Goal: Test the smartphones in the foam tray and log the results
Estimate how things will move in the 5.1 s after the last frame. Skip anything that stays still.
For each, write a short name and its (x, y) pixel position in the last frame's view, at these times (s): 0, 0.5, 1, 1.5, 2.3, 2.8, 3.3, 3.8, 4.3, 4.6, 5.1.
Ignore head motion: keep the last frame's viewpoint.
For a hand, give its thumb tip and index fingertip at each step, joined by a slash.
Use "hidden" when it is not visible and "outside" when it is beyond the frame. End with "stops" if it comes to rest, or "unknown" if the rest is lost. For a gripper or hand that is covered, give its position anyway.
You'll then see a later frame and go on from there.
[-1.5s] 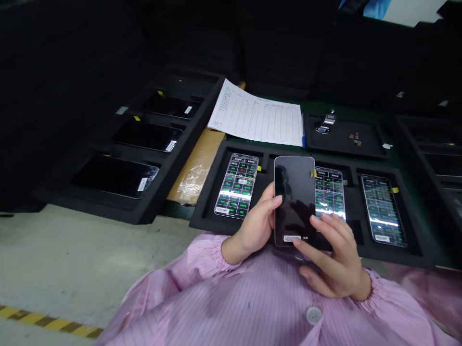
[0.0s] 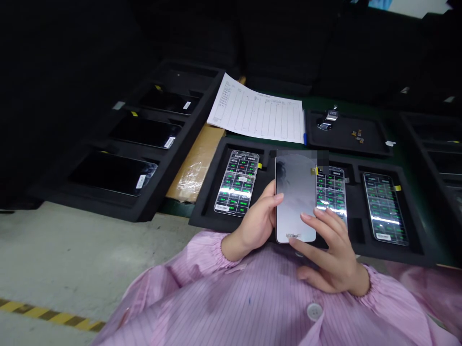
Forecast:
smartphone with white label: (296, 199) (296, 199) (295, 199) (296, 199) (296, 202) (288, 195) (280, 189) (288, 193) stops
right hand: (301, 273)/(291, 245) (298, 278)/(290, 245) (299, 281)/(290, 244) (323, 252)/(323, 214) (327, 243)/(340, 204) unknown

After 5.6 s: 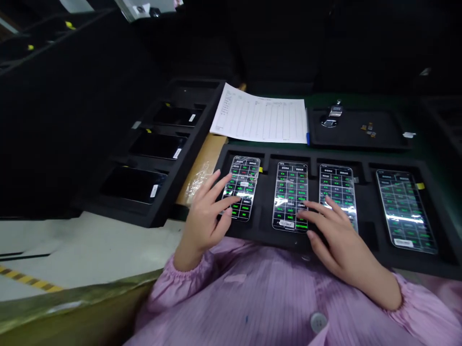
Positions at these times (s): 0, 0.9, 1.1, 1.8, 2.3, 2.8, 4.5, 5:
left hand: (229, 208)/(242, 199) (246, 219)/(262, 202) (278, 226)/(292, 212) (222, 207)/(239, 187) (231, 203)/(241, 184) (221, 207)/(234, 190) unknown
right hand: (311, 232)/(298, 216) (395, 228)/(400, 197) (446, 244)/(446, 213) (439, 238)/(438, 211) (369, 238)/(354, 215) (311, 218)/(306, 197) unknown

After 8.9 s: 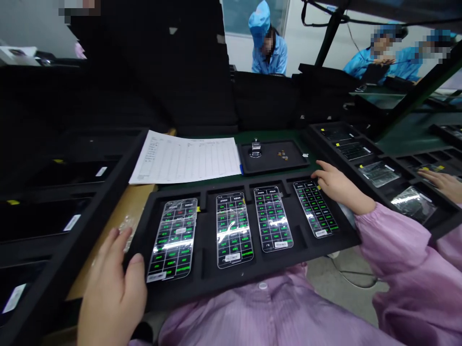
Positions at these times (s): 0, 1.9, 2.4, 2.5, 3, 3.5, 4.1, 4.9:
left hand: (144, 250)/(132, 218) (180, 212)/(148, 196) (173, 204)/(143, 192) (188, 208)/(145, 192) (189, 224)/(147, 195) (189, 223)/(149, 195) (244, 211)/(233, 173) (235, 216)/(244, 189)

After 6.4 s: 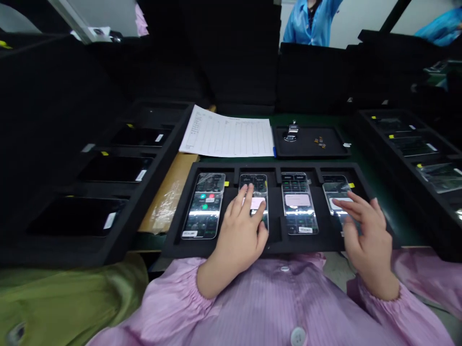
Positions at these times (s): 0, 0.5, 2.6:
left hand: (257, 222)/(265, 204) (245, 226)/(260, 205) (193, 183)/(204, 173)
right hand: (346, 218)/(336, 204) (368, 219)/(358, 204) (330, 221)/(327, 207)

